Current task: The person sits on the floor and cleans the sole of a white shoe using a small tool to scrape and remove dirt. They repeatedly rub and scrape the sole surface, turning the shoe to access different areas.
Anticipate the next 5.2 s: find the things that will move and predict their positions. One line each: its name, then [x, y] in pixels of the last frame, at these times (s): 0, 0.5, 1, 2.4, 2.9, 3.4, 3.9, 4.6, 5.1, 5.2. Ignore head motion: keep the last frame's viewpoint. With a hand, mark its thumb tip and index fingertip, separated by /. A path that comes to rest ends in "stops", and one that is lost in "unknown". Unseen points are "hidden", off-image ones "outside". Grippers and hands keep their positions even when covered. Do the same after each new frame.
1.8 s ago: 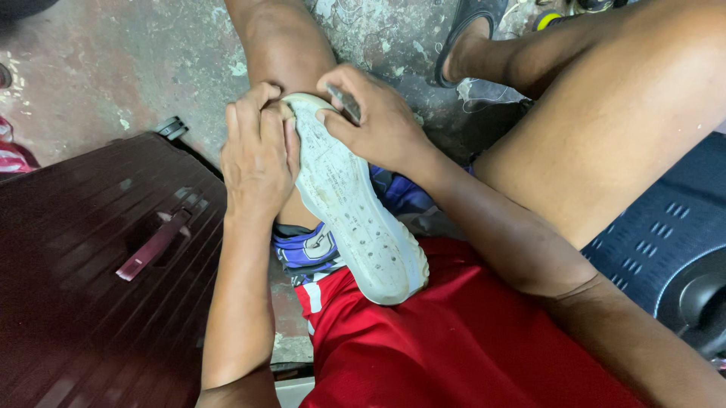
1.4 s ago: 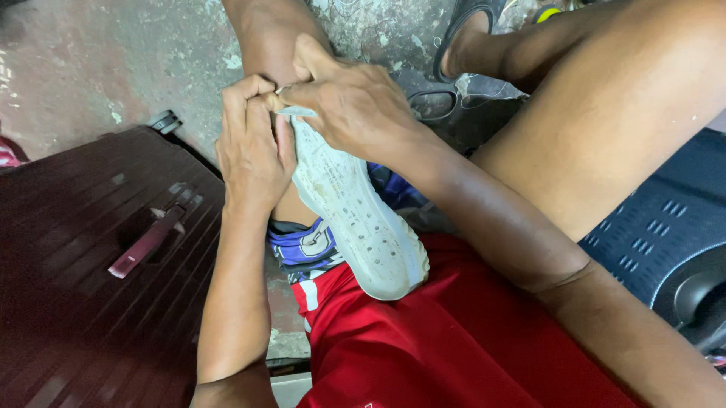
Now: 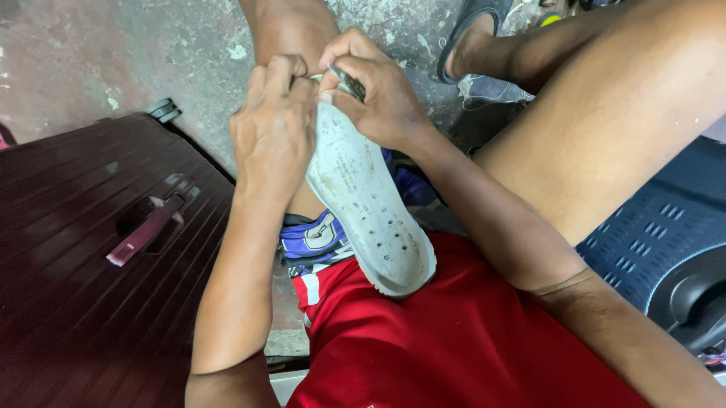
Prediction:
white shoe sole: [358, 190] [359, 195] [361, 196] [380, 199] [377, 201] [371, 198] [374, 197] [367, 200] stops
small metal scraping tool: [347, 82] [354, 94] [361, 88] [385, 102] [389, 103] [383, 95] [380, 95] [374, 96] hidden hidden
left hand: [313, 95]/[310, 88] [298, 110]/[293, 103] [305, 109]/[303, 109] [311, 121]/[302, 120] [281, 120]/[266, 118] [272, 112]/[265, 115] [334, 120]/[323, 84] [308, 116]/[295, 105] [304, 149]/[297, 105] [301, 147]/[298, 111]
right hand: [324, 96]/[330, 87] [325, 99]/[327, 86] [332, 94]/[331, 77] [347, 102]/[349, 77] [350, 99]/[351, 78] [349, 97]/[348, 75] [348, 95]/[349, 73] [342, 99]/[347, 75] [329, 103]/[336, 81] [329, 103]/[336, 81]

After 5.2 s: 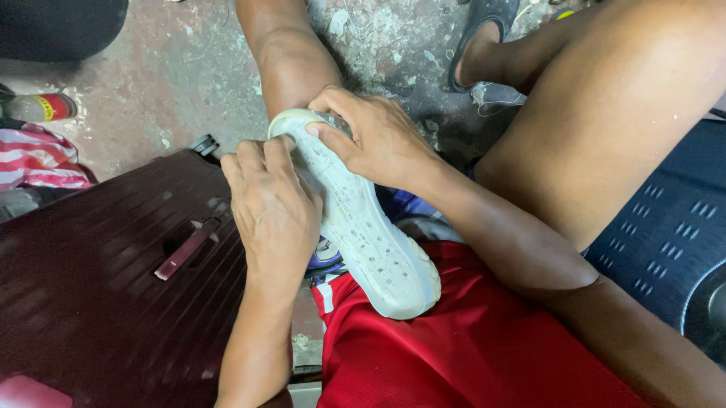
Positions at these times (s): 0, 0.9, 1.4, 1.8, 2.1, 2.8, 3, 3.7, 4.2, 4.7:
white shoe sole: [353, 214] [358, 210] [338, 184] [339, 189] [340, 192] [342, 193] [346, 190] [359, 197] [381, 207] [393, 212]
left hand: [292, 172]/[284, 141] [300, 150]/[298, 140] [275, 107]/[284, 109] [282, 119]/[281, 107] [305, 124]/[286, 108] [302, 129]/[300, 131] [303, 125]/[299, 122] [320, 134]/[322, 134] [364, 128]/[343, 119] [368, 132]/[362, 134]
right hand: [311, 130]/[317, 109] [318, 118]/[318, 97] [315, 105]/[314, 81] [317, 108]/[317, 87] [316, 110]/[316, 91] [323, 113]/[321, 94] [323, 108]/[319, 93] [345, 111]/[340, 88] [370, 118]/[359, 89] [388, 115]/[369, 85]

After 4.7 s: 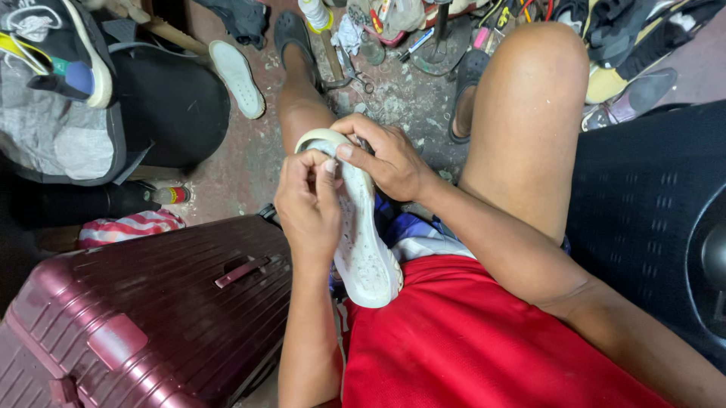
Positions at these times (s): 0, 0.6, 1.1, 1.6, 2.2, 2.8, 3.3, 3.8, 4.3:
white shoe sole: [356, 219] [374, 201] [386, 115] [384, 102] [373, 71] [390, 46] [400, 59] [410, 60] [409, 74]
small metal scraping tool: hidden [390, 114] [417, 36] [408, 18] outside hidden hidden hidden hidden
left hand: [328, 159]/[326, 162] [357, 133]/[354, 132] [369, 41]/[364, 42] [356, 37]/[355, 37] outside outside outside outside outside
right hand: [344, 149]/[336, 135] [373, 118]/[365, 106] [393, 31]/[383, 33] [384, 12]/[384, 19] outside outside outside outside outside

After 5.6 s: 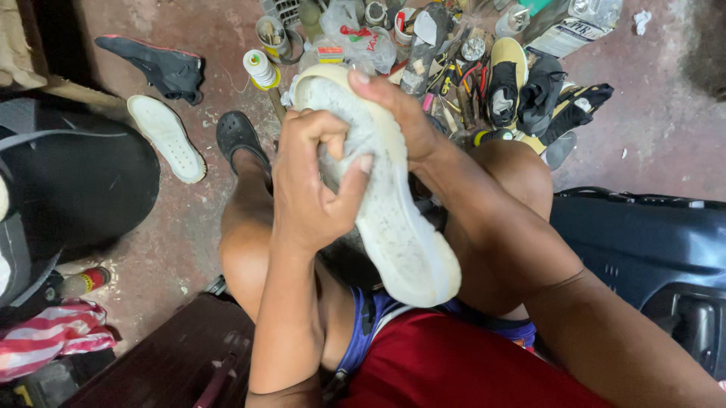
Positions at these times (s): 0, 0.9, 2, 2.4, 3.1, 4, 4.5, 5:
white shoe sole: [381, 190] [400, 204] [406, 190] [404, 203] [358, 175] [363, 169] [303, 169] [335, 197]
left hand: [360, 160]/[337, 137] [380, 157]/[373, 149] [396, 169]/[389, 142] [389, 167]/[389, 158] [333, 129]/[326, 124] [331, 148]/[330, 135] [246, 167]/[242, 146] [319, 153]/[297, 143]
right hand: [357, 80]/[310, 104] [366, 89]/[325, 111] [380, 87]/[329, 111] [371, 80]/[325, 108] [356, 137]/[334, 141] [351, 119]/[337, 130] [260, 119]/[258, 114] unknown

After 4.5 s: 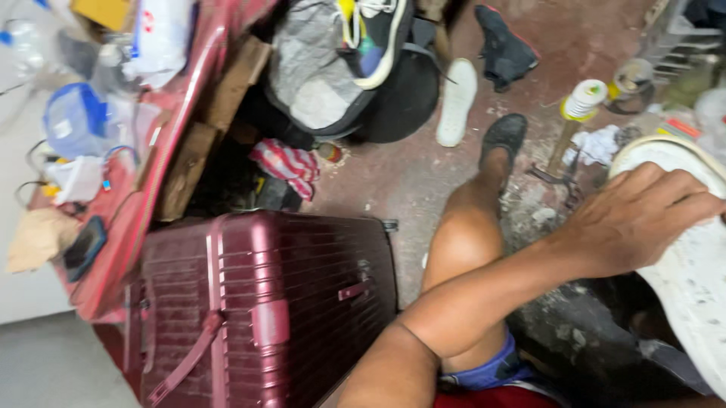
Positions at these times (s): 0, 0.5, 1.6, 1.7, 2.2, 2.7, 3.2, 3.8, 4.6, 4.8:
white shoe sole: [694, 261] outside outside outside outside outside outside outside outside outside
left hand: [688, 218]/[722, 205] outside outside outside outside outside outside outside outside outside

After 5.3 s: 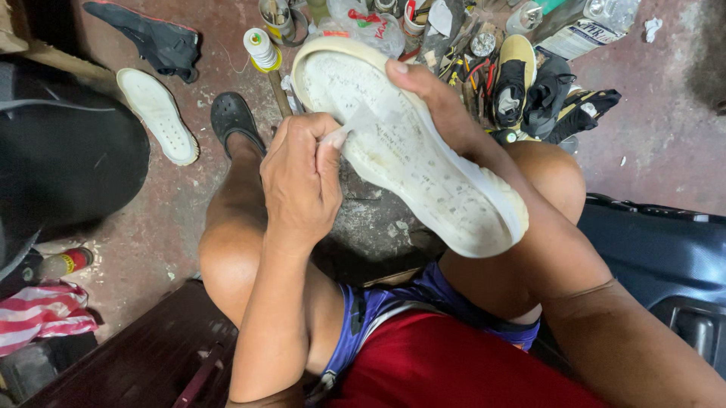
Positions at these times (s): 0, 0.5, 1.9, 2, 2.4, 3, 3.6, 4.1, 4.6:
white shoe sole: [406, 151] [398, 174] [400, 175] [398, 174] [398, 166] [366, 165] [376, 159] [367, 153] [366, 152]
thin translucent strip of film: [349, 127] [348, 143] [372, 157] [369, 160] [328, 166] hidden hidden [318, 139] [308, 141]
left hand: [334, 132]/[331, 128] [345, 136]/[348, 139] [368, 154]/[372, 147] [365, 156]/[368, 149] [345, 151]/[335, 149] [350, 135]/[318, 121] [343, 133]/[335, 149] [346, 124]/[327, 128] [330, 111]/[319, 126]
right hand: [394, 76]/[353, 102] [380, 110]/[356, 127] [368, 86]/[331, 112] [365, 89]/[331, 113] [366, 79]/[337, 113] [363, 128]/[330, 88] [381, 100]/[340, 92] [375, 110]/[338, 62] [385, 90]/[336, 74]

